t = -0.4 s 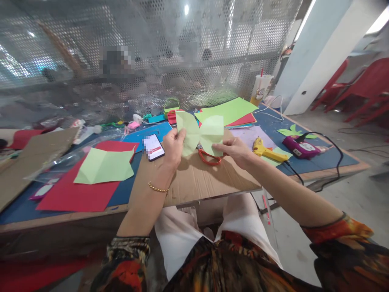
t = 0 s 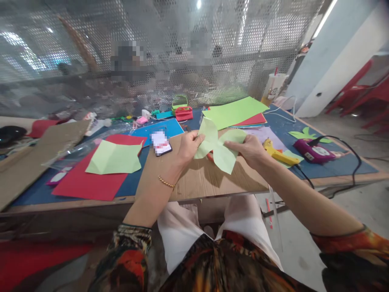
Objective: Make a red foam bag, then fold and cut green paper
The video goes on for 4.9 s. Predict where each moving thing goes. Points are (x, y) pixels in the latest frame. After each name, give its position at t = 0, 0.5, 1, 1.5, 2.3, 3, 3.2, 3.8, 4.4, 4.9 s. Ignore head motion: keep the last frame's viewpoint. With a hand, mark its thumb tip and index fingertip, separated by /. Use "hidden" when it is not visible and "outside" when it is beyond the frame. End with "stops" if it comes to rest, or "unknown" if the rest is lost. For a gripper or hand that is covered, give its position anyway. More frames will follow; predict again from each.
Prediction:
light green paper cutout: (216, 144) (216, 144) (214, 147) (214, 148) (218, 130) (212, 132) (205, 132) stops
left hand: (205, 135)/(202, 141) (209, 128)/(199, 140) (207, 126)/(198, 140) (209, 125)/(194, 140) (205, 128)/(213, 136) (214, 133)/(211, 135) (210, 131)/(208, 132) (210, 129)/(208, 133) (206, 127)/(207, 130) (208, 131)/(205, 133)
right hand: (221, 143)/(224, 139) (222, 154)/(228, 152) (228, 148)/(233, 150) (228, 149)/(236, 154) (235, 136)/(237, 141) (221, 145)/(231, 150) stops

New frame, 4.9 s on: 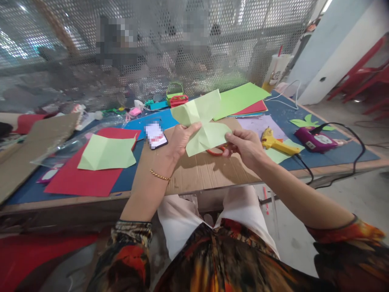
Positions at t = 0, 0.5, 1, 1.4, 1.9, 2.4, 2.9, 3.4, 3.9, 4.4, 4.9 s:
left hand: (205, 121)/(201, 124) (205, 123)/(200, 123) (205, 123)/(199, 123) (206, 125)/(202, 123) (202, 120)/(198, 121) (200, 118)/(198, 119) (201, 117)/(199, 118) (200, 117)/(199, 120) (200, 117)/(199, 123) (199, 113)/(198, 122) (202, 118)/(199, 127)

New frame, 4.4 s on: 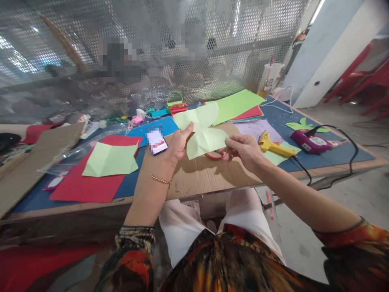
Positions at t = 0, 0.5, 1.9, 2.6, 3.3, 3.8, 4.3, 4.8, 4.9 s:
light green paper cutout: (199, 129) (201, 128) (208, 139) (213, 142) (209, 147) (209, 154) (212, 139) stops
left hand: (198, 120)/(197, 128) (201, 125)/(199, 133) (205, 135)/(207, 130) (198, 131)/(204, 125) (210, 142)/(201, 146) (211, 142)/(206, 149) (206, 133)/(204, 142) (210, 142)/(208, 142) (210, 141)/(208, 141)
right hand: (218, 139)/(224, 147) (220, 139)/(225, 146) (220, 140)/(224, 145) (221, 141)/(223, 143) (218, 143)/(221, 148) (214, 143)/(215, 141) (216, 129)/(221, 135) (215, 129)/(217, 134) (213, 130)/(218, 134)

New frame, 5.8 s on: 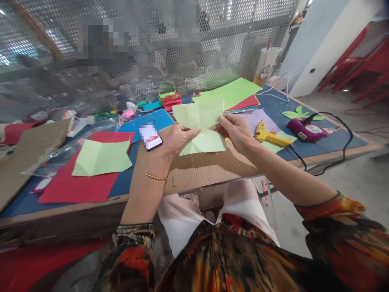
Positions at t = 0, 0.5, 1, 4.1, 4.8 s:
light green paper cutout: (201, 128) (179, 114) (171, 115) (166, 111) (166, 111)
red-handled scissors: hidden (204, 141) (203, 140) (213, 134) (213, 134)
left hand: (203, 131)/(199, 133) (184, 115)/(180, 122) (176, 115)/(172, 118) (169, 110)/(166, 118) (170, 110)/(166, 118)
right hand: (214, 115)/(215, 124) (211, 143)/(211, 147) (208, 139)/(208, 139) (202, 142)/(209, 142) (202, 142)/(209, 142)

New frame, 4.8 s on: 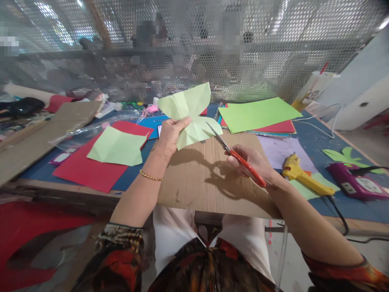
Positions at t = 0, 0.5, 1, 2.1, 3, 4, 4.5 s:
light green paper cutout: (191, 117) (190, 116) (191, 116) (193, 120) (196, 123) (198, 124) (199, 125)
left hand: (195, 117)/(188, 123) (193, 115)/(188, 122) (194, 117)/(189, 122) (197, 121)/(192, 126) (199, 126)/(195, 128) (203, 128)/(197, 130) (204, 128)/(197, 131)

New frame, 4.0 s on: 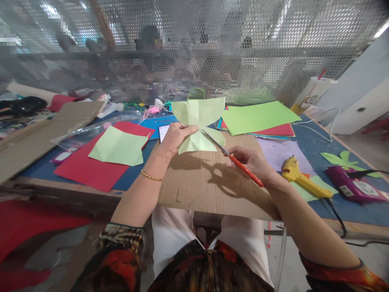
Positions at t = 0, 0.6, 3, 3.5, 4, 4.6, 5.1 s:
light green paper cutout: (199, 126) (200, 126) hidden (192, 113) stops

